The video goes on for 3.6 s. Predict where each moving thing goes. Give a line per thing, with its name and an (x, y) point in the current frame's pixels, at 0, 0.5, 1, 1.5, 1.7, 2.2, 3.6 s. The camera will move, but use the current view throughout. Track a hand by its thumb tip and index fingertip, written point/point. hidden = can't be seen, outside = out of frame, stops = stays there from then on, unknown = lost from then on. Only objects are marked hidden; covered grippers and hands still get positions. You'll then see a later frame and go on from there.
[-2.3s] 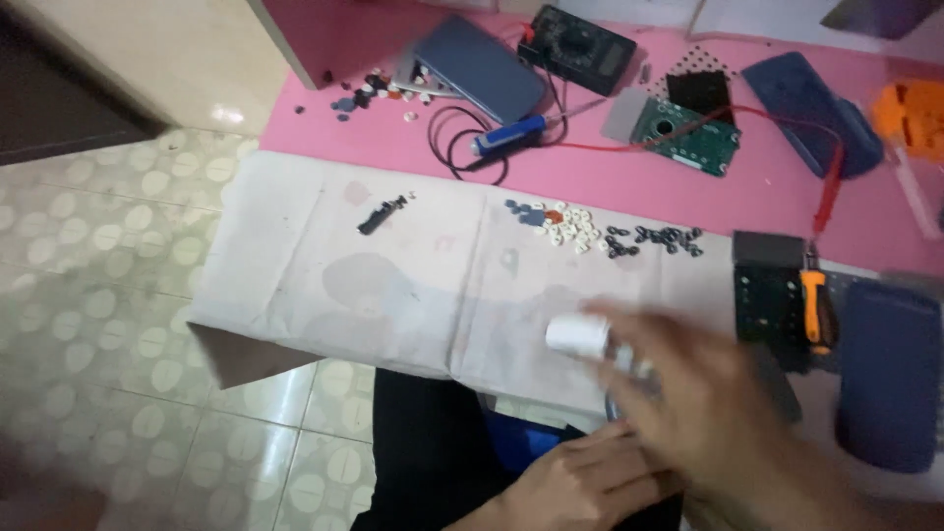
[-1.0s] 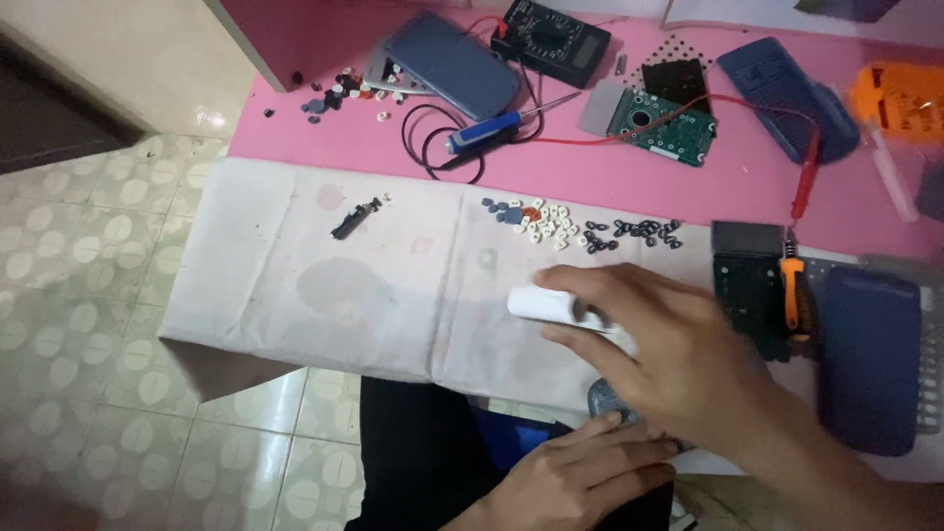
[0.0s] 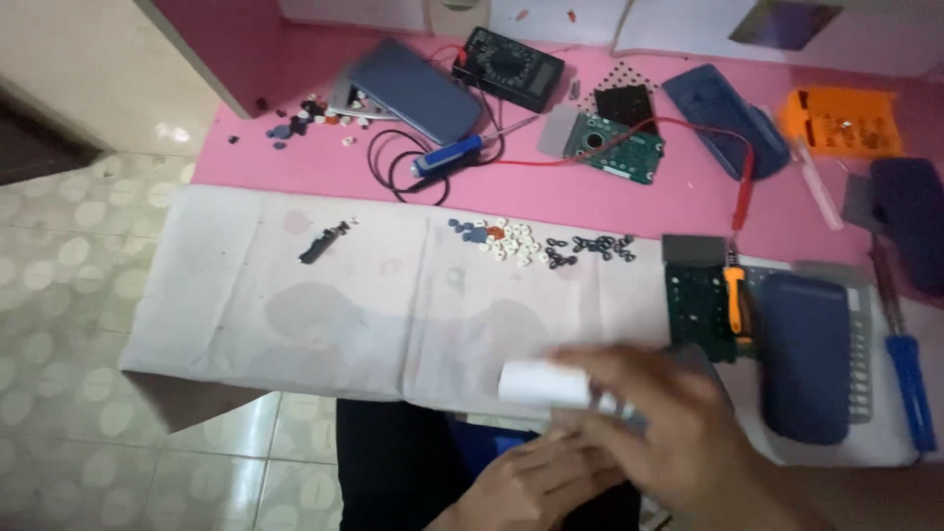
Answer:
white and black cleaning brush: (562, 388) (600, 331) (605, 334) (582, 337) (580, 334) (549, 366) hidden
scuffed grey-blue calculator cover: (681, 376) (615, 414) (607, 411) (620, 407) (617, 404) (647, 399) (508, 346)
left hand: (589, 494)/(622, 475) (598, 502)/(629, 477) (603, 500)/(632, 482) (604, 500)/(630, 483) (594, 496)/(631, 477) (595, 498)/(620, 484) (436, 344)/(449, 326)
right hand: (565, 414)/(553, 360) (607, 351)/(614, 304) (594, 358)/(632, 306) (561, 361)/(568, 319) (560, 358)/(566, 317) (535, 391)/(532, 344) unknown

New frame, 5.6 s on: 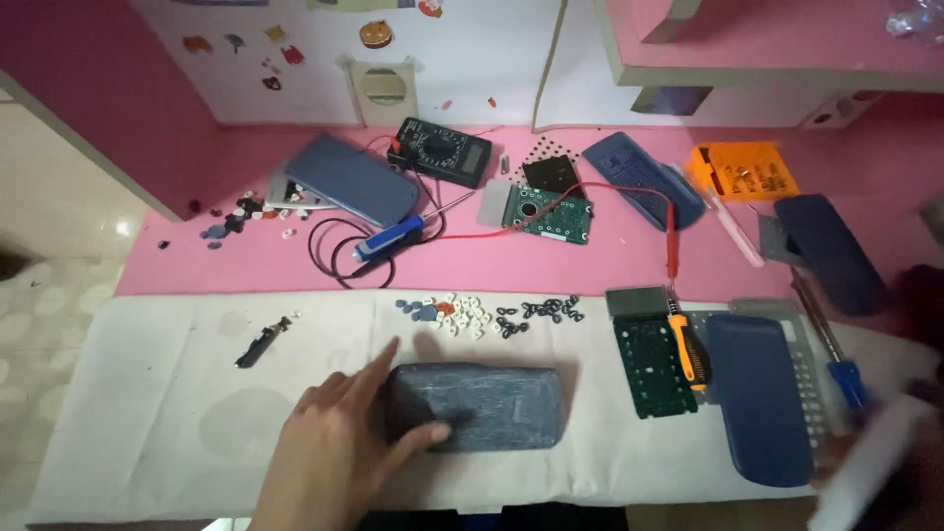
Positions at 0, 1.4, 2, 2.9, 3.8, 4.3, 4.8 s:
white and black cleaning brush: (873, 469) (637, 343) stops
scuffed grey-blue calculator cover: (475, 407) (489, 395) (503, 390) stops
orange and black screwdriver: (687, 345) (694, 305) (743, 389) (651, 349) (632, 391) (600, 396) (598, 394)
left hand: (444, 431)/(395, 341) (466, 463)/(424, 360) (491, 473)/(437, 356) (479, 447)/(440, 353) (494, 482)/(444, 358) (490, 471)/(444, 363) (491, 469)/(448, 362)
right hand: (934, 400)/(897, 384) (675, 319)/(688, 305) (705, 382)/(739, 355) (622, 325)/(621, 332) (574, 368)/(575, 366) (547, 373)/(563, 386) (543, 373)/(561, 389)

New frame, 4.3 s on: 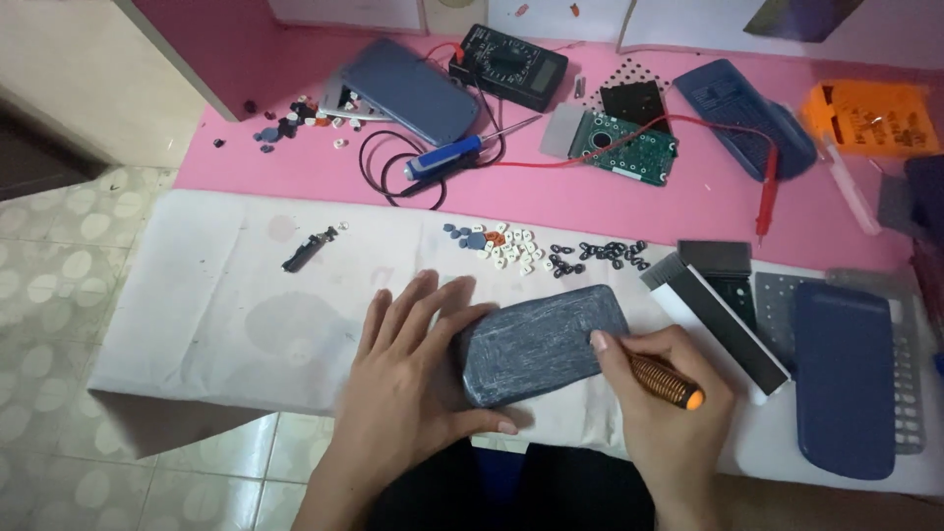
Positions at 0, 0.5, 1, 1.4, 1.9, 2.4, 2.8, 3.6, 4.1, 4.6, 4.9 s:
orange and black screwdriver: (655, 375) (653, 372) (653, 372) (648, 375) (656, 374) (653, 372) (657, 370) (650, 373) (658, 372) (653, 369) (632, 377)
right hand: (600, 338)/(617, 355) (596, 337)/(614, 358) (595, 336)/(611, 356) (591, 341)/(610, 356) (602, 332)/(618, 358) (601, 328)/(617, 354) (605, 327)/(620, 349) (593, 337)/(611, 358) (608, 328)/(623, 357) (599, 329)/(616, 347) (571, 352)/(598, 353)

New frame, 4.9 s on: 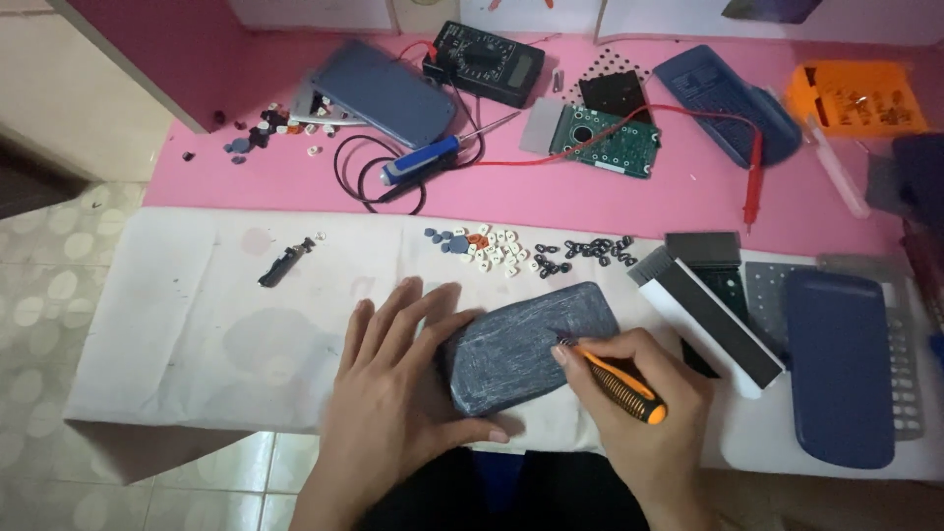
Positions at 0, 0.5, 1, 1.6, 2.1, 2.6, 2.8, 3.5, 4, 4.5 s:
orange and black screwdriver: (618, 382) (639, 379) (625, 379) (666, 383) (668, 381) (669, 370) (647, 368) (637, 370) (637, 372) (658, 347)
left hand: (510, 437)/(471, 314) (511, 432)/(475, 309) (512, 436)/(473, 312) (513, 440)/(473, 319) (512, 436)/(469, 317) (512, 436)/(472, 314) (505, 439)/(470, 316) (512, 445)/(466, 315) (509, 450)/(465, 317) (560, 412)/(506, 302)
right hand: (555, 359)/(583, 359) (579, 343)/(603, 349) (571, 347)/(594, 342) (613, 343)/(632, 341) (624, 334)/(648, 362) (617, 333)/(645, 336) (596, 336)/(614, 332) (589, 334)/(605, 345) (590, 334)/(603, 346) (614, 310)/(624, 347)

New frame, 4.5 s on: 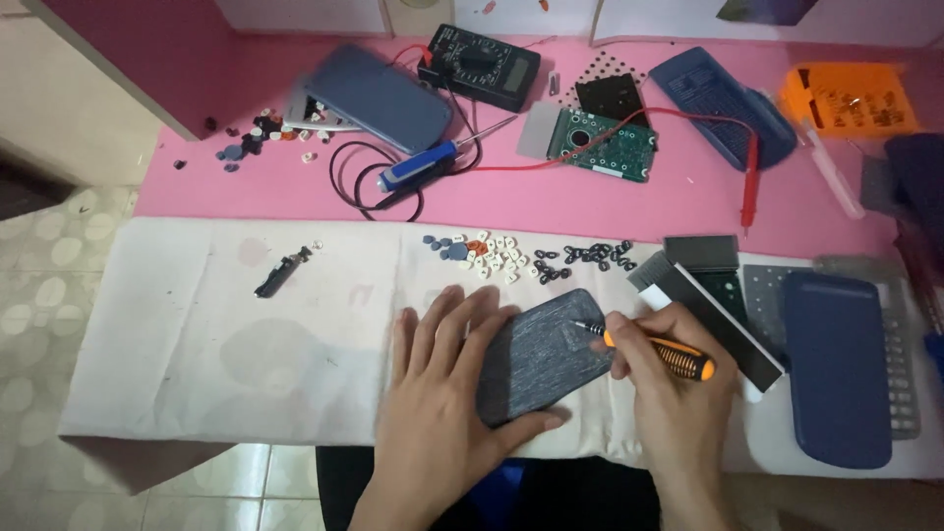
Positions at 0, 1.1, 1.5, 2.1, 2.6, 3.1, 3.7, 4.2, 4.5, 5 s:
orange and black screwdriver: (661, 353) (681, 361) (679, 350) (637, 371) (636, 377) (638, 376) (638, 380) (641, 379) (648, 375) (635, 382)
right hand: (617, 315)/(627, 353) (653, 324)/(658, 354) (643, 314)/(647, 325) (592, 342)/(610, 359) (595, 342)/(609, 362) (596, 342)/(609, 362) (592, 343)/(609, 366) (599, 340)/(613, 362) (607, 337)/(619, 361) (592, 345)/(610, 365)

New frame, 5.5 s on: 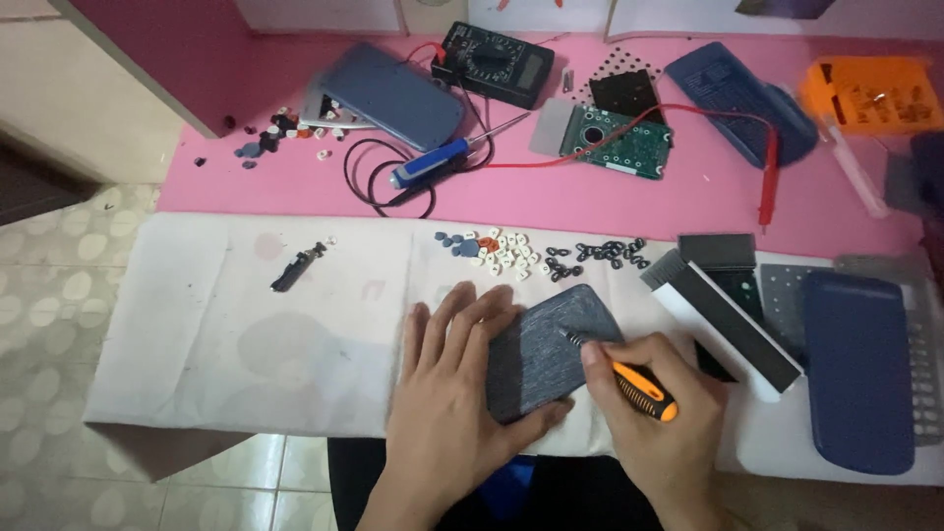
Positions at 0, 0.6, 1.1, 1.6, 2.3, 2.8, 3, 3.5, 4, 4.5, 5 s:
orange and black screwdriver: (633, 382) (643, 376) (637, 377) (641, 375) (639, 371) stops
right hand: (588, 353)/(602, 365) (601, 341)/(619, 356) (595, 343)/(614, 357) (605, 337)/(621, 351) (602, 334)/(622, 349) (603, 334)/(617, 349) (599, 333)/(614, 348) (597, 335)/(612, 352) (601, 341)/(610, 343) (604, 334)/(615, 346) (604, 334)/(614, 345)

